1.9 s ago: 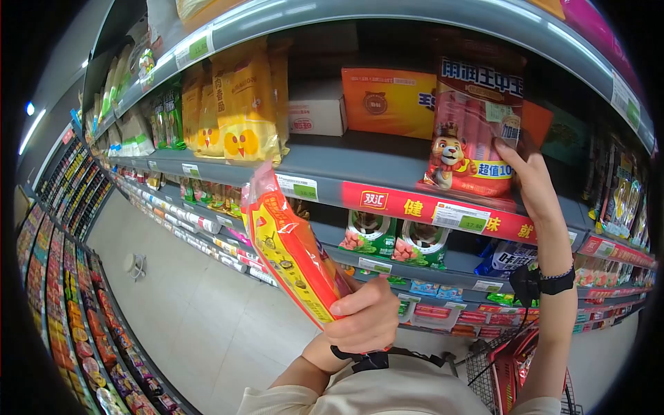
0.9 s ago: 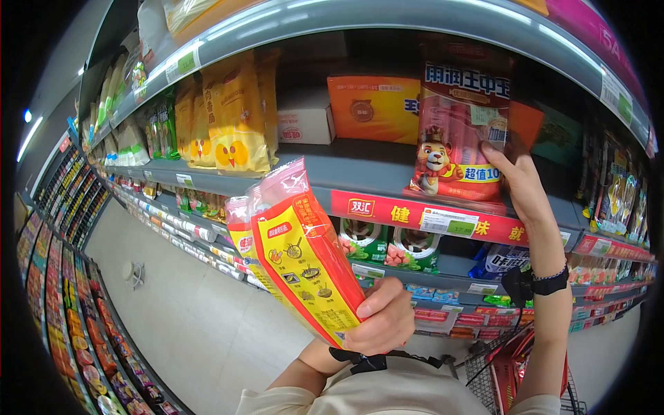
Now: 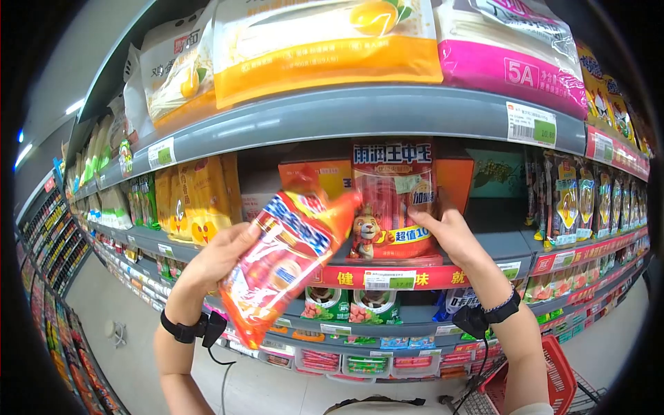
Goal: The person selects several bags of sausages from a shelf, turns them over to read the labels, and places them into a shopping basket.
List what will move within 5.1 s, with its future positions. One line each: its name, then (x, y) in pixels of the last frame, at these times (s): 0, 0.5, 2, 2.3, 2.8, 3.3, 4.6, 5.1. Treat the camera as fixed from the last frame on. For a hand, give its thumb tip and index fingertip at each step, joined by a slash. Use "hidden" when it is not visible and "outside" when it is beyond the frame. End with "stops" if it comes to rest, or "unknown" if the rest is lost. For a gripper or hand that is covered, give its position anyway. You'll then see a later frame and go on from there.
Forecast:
small orange-red sausage pack with yellow back: (282, 259) (272, 197) (302, 196) (312, 207) stops
red 10+2 sausage pack with clear window: hidden hidden hidden (534, 372) (534, 372) (521, 377) (568, 346) (563, 331)
left hand: (253, 218)/(271, 231) (245, 173)/(252, 181) (271, 211)/(266, 202) (237, 212)/(230, 196) (458, 324)/(456, 303) (512, 384)/(509, 375) (530, 358)/(529, 356) (516, 356)/(514, 351)
right hand: (412, 210)/(417, 192) (411, 211)/(416, 192) (406, 208)/(414, 187) (476, 283)/(506, 251) (537, 378)/(548, 372) (529, 382)/(529, 387) (573, 344)/(561, 356) (572, 327)/(556, 347)

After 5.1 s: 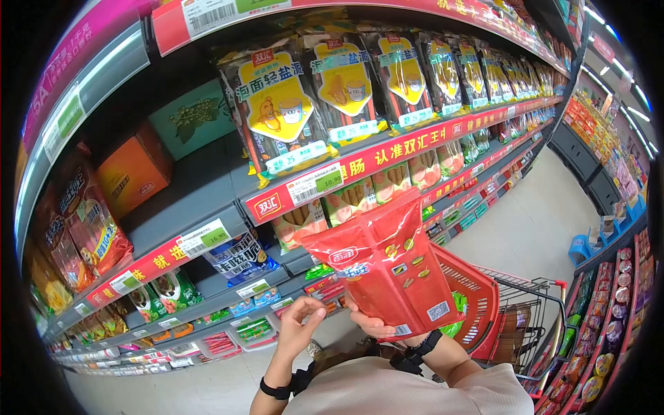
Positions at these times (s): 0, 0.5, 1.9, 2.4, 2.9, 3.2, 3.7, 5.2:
red 10+2 sausage pack with clear window: (386, 270) (360, 317) (352, 259) (338, 279) (339, 280) (336, 278) (316, 285) (200, 221)
left hand: (324, 311)/(321, 305) (295, 317)/(269, 280) (300, 317)/(294, 295) (300, 312)/(295, 297) (298, 308)/(295, 297) (296, 308)/(291, 297) (291, 310)/(282, 298) (157, 308)/(154, 236)
right hand: (386, 271)/(358, 307) (387, 275)/(363, 284) (366, 268)/(313, 295) (339, 287)/(312, 324) (340, 293)/(307, 323) (343, 289)/(303, 313) (323, 292)/(289, 292) (226, 190)/(225, 180)

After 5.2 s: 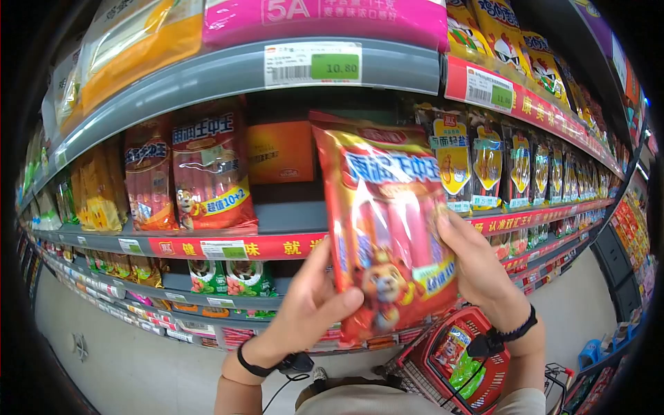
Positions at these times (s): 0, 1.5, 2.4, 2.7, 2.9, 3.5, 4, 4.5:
red 10+2 sausage pack with clear window: (389, 228) (315, 168) stops
red and yellow sausage bag with large lion: (452, 348) (452, 348) (461, 345) (508, 344) (553, 333) (553, 331) (545, 331) (541, 337)
left hand: (365, 289)/(352, 224) (514, 391)/(512, 397) (435, 332)/(429, 343) (444, 349)/(440, 352) (461, 352)/(459, 352) (524, 321)/(520, 313) (511, 318)/(510, 314) (507, 321)/(508, 319)
right hand: (441, 214)/(421, 205) (510, 334)/(515, 328) (457, 345)/(463, 352) (504, 349)/(490, 348) (538, 342)/(519, 338) (537, 332)/(515, 347) (536, 333)/(506, 347) (528, 341)/(501, 350)

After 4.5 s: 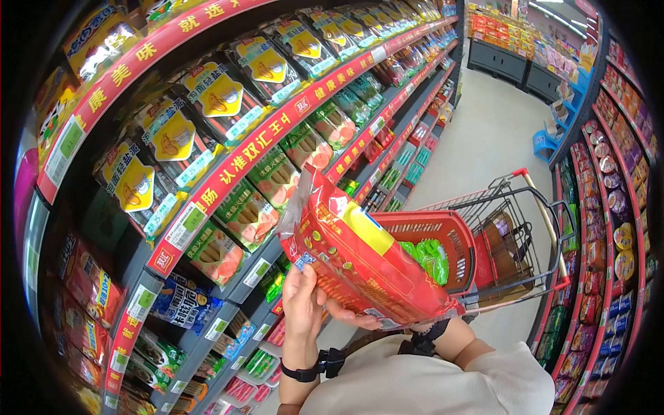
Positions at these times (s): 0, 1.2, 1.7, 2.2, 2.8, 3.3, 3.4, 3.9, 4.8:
red and yellow sausage bag with large lion: (363, 254) (384, 257) (392, 258) (396, 253) (366, 256) (367, 252) (367, 253) (317, 255) (99, 273)
left hand: (303, 263)/(317, 252) (323, 260)/(330, 247) (308, 262)/(328, 242) (303, 251)/(291, 235) (299, 262)/(288, 243) (302, 266)/(289, 243) (302, 266)/(289, 242) (280, 279)/(268, 258) (133, 326)/(114, 297)
right hand: (369, 258)/(323, 300) (385, 252)/(337, 300) (390, 251)/(343, 299) (391, 249)/(350, 289) (380, 250)/(342, 293) (379, 249)/(341, 292) (379, 248)/(341, 291) (360, 239)/(317, 271) (128, 271)/(131, 227)

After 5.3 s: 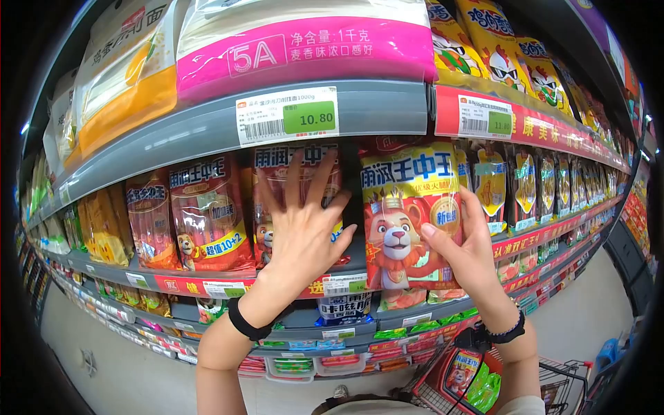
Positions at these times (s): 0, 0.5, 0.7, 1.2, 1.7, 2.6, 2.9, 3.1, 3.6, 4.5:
red 10+2 sausage pack with clear window: (296, 202) (282, 200) (282, 201) (280, 204) (281, 198) (298, 215) (305, 222) stops
red and yellow sausage bag with large lion: (412, 216) (389, 197) (382, 191) (366, 192) (351, 180) (363, 190) stops
red and yellow sausage bag with large lion: (462, 373) (462, 373) (462, 373) (462, 373) (462, 373) (462, 373) (462, 373) (466, 368) (466, 367) (520, 348)
left hand: (349, 228)/(345, 198) (335, 215)/(326, 194) (331, 215)/(323, 194) (326, 213)/(322, 195) (327, 214)/(323, 196) (285, 202)/(304, 177) (410, 265)/(407, 224) (466, 343)/(481, 317) (431, 376)/(438, 355) (511, 340)/(495, 305)
right hand: (428, 226)/(445, 185) (396, 188)/(419, 169) (385, 186)/(407, 153) (366, 188)/(389, 167) (351, 180)/(377, 154) (458, 359)/(457, 356) (471, 380)/(476, 381) (460, 377)/(468, 380) (463, 373)/(463, 374) (504, 366)/(475, 381)

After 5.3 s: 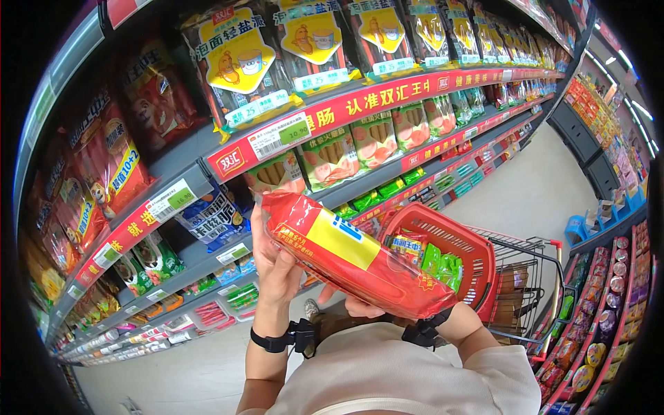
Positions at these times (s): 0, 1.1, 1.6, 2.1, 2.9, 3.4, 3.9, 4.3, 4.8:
red 10+2 sausage pack with clear window: (109, 156) (100, 167) (83, 179) (89, 176) (98, 153) (107, 175) stops
red and yellow sausage bag with large lion: (355, 257) (174, 135) (141, 118) (130, 125) (147, 97) (153, 98) stops
left hand: (288, 252)/(267, 198) (104, 135)/(99, 117) (77, 151)/(69, 143) (80, 151)/(71, 142) (127, 157)/(118, 113) (222, 227)/(215, 182) (388, 290)/(390, 276) (385, 300)/(386, 282) (385, 300)/(386, 282)
right hand: (368, 257)/(327, 296) (160, 84)/(167, 103) (115, 102)/(138, 77) (144, 129)/(114, 97) (167, 144)/(147, 120) (424, 141)/(417, 128) (414, 270)/(417, 274) (403, 268)/(409, 273) (400, 264)/(414, 269)

